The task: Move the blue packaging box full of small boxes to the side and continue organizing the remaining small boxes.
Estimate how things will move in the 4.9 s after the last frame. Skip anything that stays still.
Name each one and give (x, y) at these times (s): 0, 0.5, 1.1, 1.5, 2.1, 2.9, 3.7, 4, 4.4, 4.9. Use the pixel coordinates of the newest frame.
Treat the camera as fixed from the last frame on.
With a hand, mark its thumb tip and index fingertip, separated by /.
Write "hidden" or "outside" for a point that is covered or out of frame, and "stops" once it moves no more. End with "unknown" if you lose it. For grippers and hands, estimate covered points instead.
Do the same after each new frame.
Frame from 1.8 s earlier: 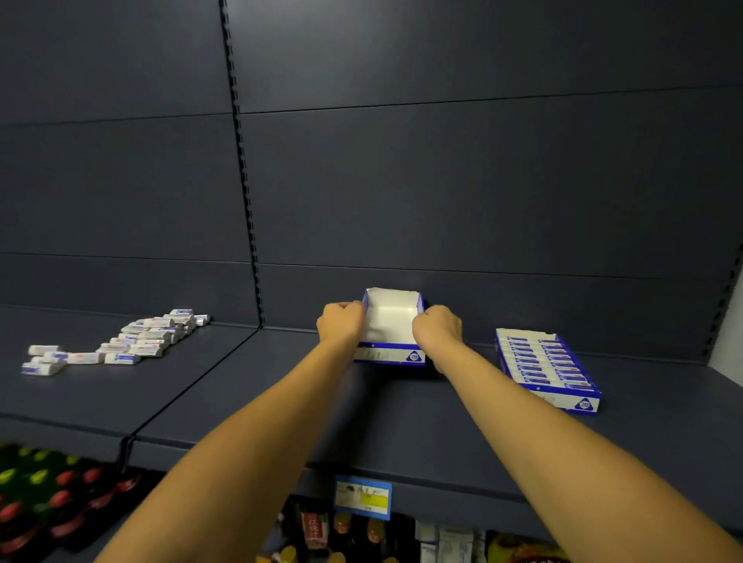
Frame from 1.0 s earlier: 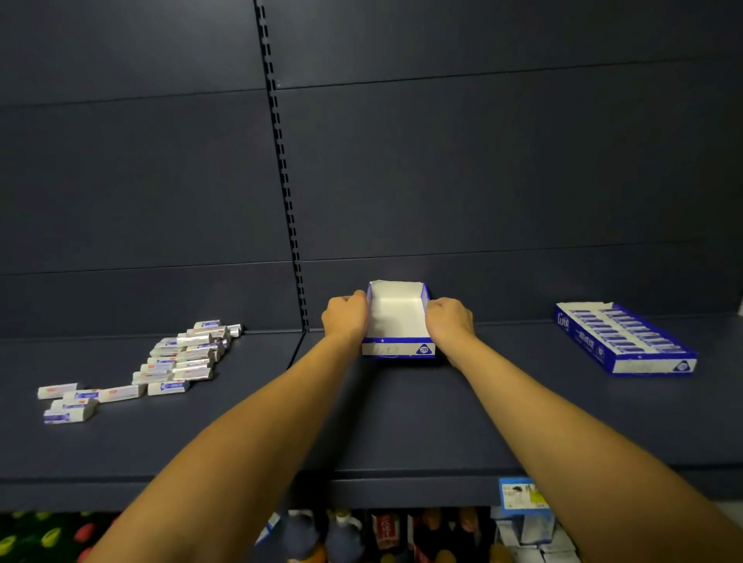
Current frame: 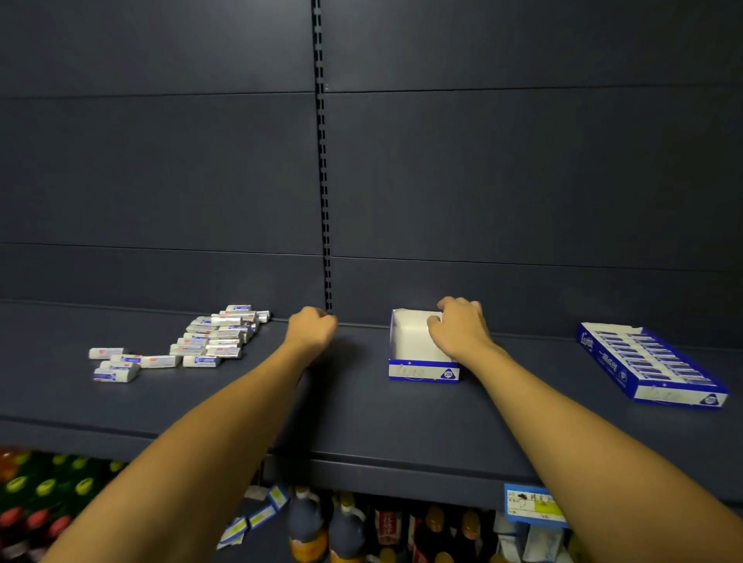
small white box with blue label: hidden hidden hidden hidden (210, 320) (203, 317) (209, 302) (221, 312) (246, 311) (292, 342)
small white box with blue label: hidden hidden hidden hidden (229, 321) (225, 319) (239, 310) (258, 322) (285, 328) (351, 362)
left hand: (327, 324)/(324, 333) (211, 343)/(207, 354) (77, 345)/(74, 355) (127, 331)/(146, 327) (200, 321)/(208, 320) (189, 310)/(196, 310) (197, 296)/(203, 298) (210, 304)/(214, 307) (229, 303)/(243, 307) (269, 333)/(288, 338)
right hand: (436, 313)/(442, 306) (330, 332)/(336, 327) (228, 335)/(233, 331) (228, 326)/(230, 320) (244, 309)/(246, 301) (228, 313)/(229, 318) (239, 313)/(234, 309) (255, 325)/(257, 315) (283, 330)/(286, 323) (360, 372)/(355, 364)

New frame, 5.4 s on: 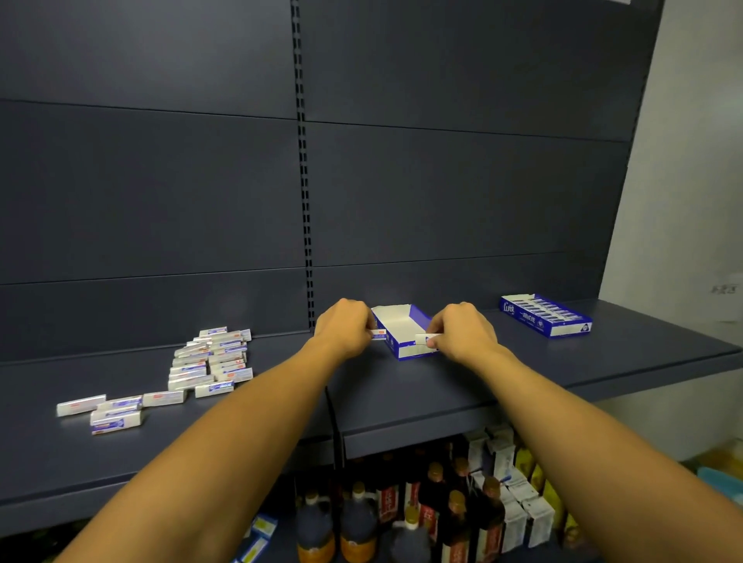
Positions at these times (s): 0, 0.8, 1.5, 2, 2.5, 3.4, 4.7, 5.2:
small white box with blue label: (377, 334) (382, 309) (389, 305) (390, 317) (390, 320) stops
small white box with blue label: (426, 340) (409, 307) (407, 303) (412, 304) (413, 302) (410, 300) (397, 315) (396, 317)
left hand: (363, 329)/(369, 331) (372, 305)/(376, 308) (379, 306)/(385, 305) (380, 313)/(384, 311) (382, 314)/(383, 312) (374, 311)/(374, 309) stops
right hand: (430, 340)/(431, 335) (410, 306)/(409, 304) (406, 304)/(403, 302) (413, 303)/(410, 301) (413, 302)/(411, 299) (410, 300)/(407, 296) (401, 312)/(399, 311) (402, 310)/(398, 309)

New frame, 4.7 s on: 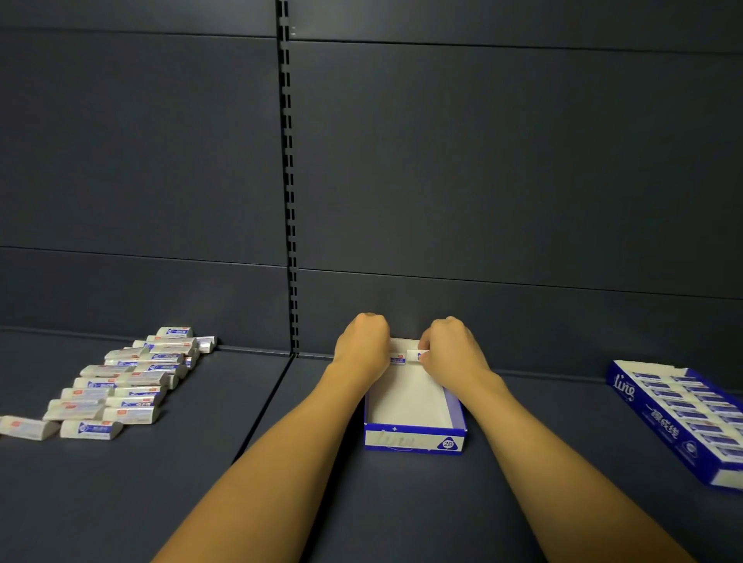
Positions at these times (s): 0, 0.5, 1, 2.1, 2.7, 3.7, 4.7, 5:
left hand: (377, 346)/(378, 341) (374, 345)/(378, 345) (375, 344)/(378, 342) (324, 326)/(332, 339) (180, 364)/(186, 369) outside/(2, 411) (100, 364)/(116, 358) (101, 366)/(116, 362)
right hand: (426, 352)/(423, 349) (427, 349)/(424, 345) (413, 352)/(415, 344) (454, 326)/(438, 321) (358, 356)/(352, 346) (168, 394)/(167, 392) (153, 385)/(149, 375) (139, 390)/(145, 376)

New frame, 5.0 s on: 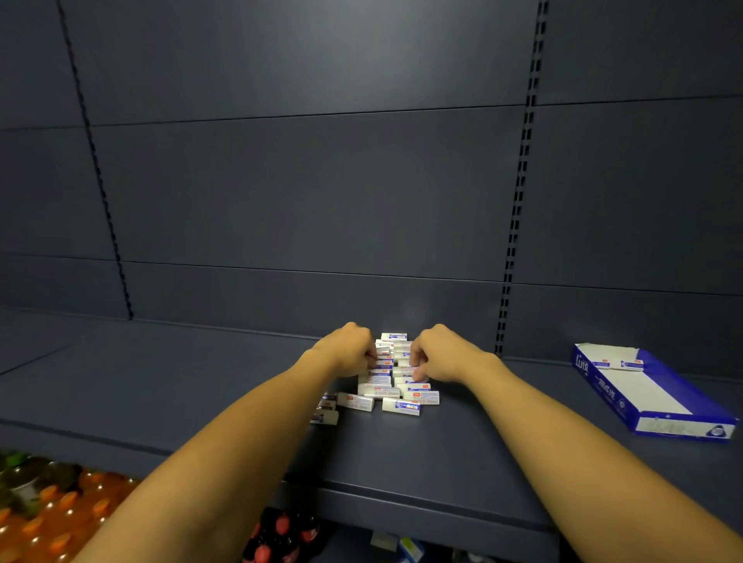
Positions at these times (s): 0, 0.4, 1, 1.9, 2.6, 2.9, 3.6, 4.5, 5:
small white box with blue label: (381, 362) (380, 357) (399, 328) (533, 367) (629, 392) (627, 372) (618, 346) (604, 367) (601, 366)
small white box with blue label: (406, 371) (409, 369) (450, 339) (625, 389) (738, 404) (717, 375) (652, 352) (632, 351) (626, 362)
left hand: (370, 360)/(373, 358) (366, 357)/(369, 356) (377, 322)/(382, 326) (507, 359)/(507, 359) (604, 385)/(597, 383) (603, 362)/(599, 363) (588, 338)/(594, 350) (583, 354)/(582, 355) (583, 353)/(578, 345)
right hand: (416, 378)/(417, 368) (419, 367)/(416, 366) (467, 333)/(459, 336) (670, 389)/(653, 389) outside outside/(732, 371) (666, 348)/(660, 350) (642, 347)/(634, 347) (644, 354)/(629, 358)

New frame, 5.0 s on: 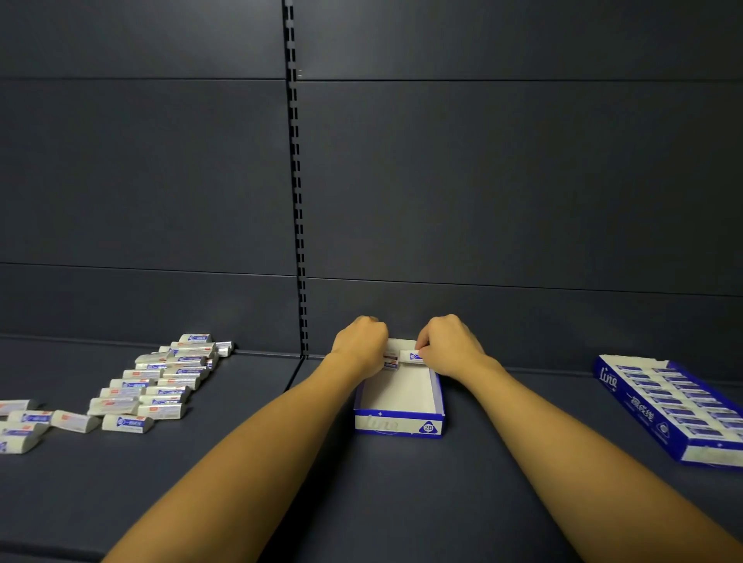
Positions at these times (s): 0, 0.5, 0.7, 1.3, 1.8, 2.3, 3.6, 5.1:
left hand: (377, 349)/(377, 341) (372, 350)/(371, 346) (377, 353)/(374, 351) (376, 352)/(372, 344) (343, 331)/(348, 336) (256, 355)/(266, 358) (16, 408)/(42, 401) (145, 359)/(157, 348)
right hand: (430, 348)/(418, 352) (425, 352)/(419, 353) (422, 352)/(419, 351) (416, 353)/(414, 348) (429, 331)/(420, 330) (358, 350)/(342, 337) (178, 392)/(183, 383) (215, 338)/(215, 330)

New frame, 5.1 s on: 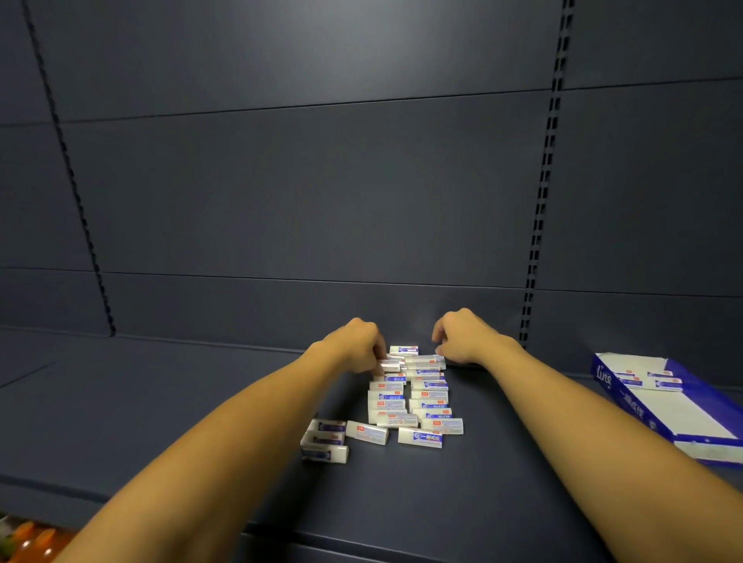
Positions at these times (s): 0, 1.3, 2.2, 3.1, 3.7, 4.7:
small white box with blue label: (389, 366) (386, 341) (474, 356) (637, 401) (638, 359) (638, 373)
small white box with blue label: (431, 359) (434, 349) (545, 373) outside (736, 383) (667, 373)
left hand: (380, 370)/(381, 359) (380, 351)/(383, 341) (464, 359)/(465, 350) (633, 407)/(626, 392) (635, 361)/(624, 354) (628, 369)/(636, 368)
right hand: (443, 350)/(436, 342) (445, 355)/(441, 348) (556, 381)/(555, 369) outside outside (666, 372)/(662, 367)

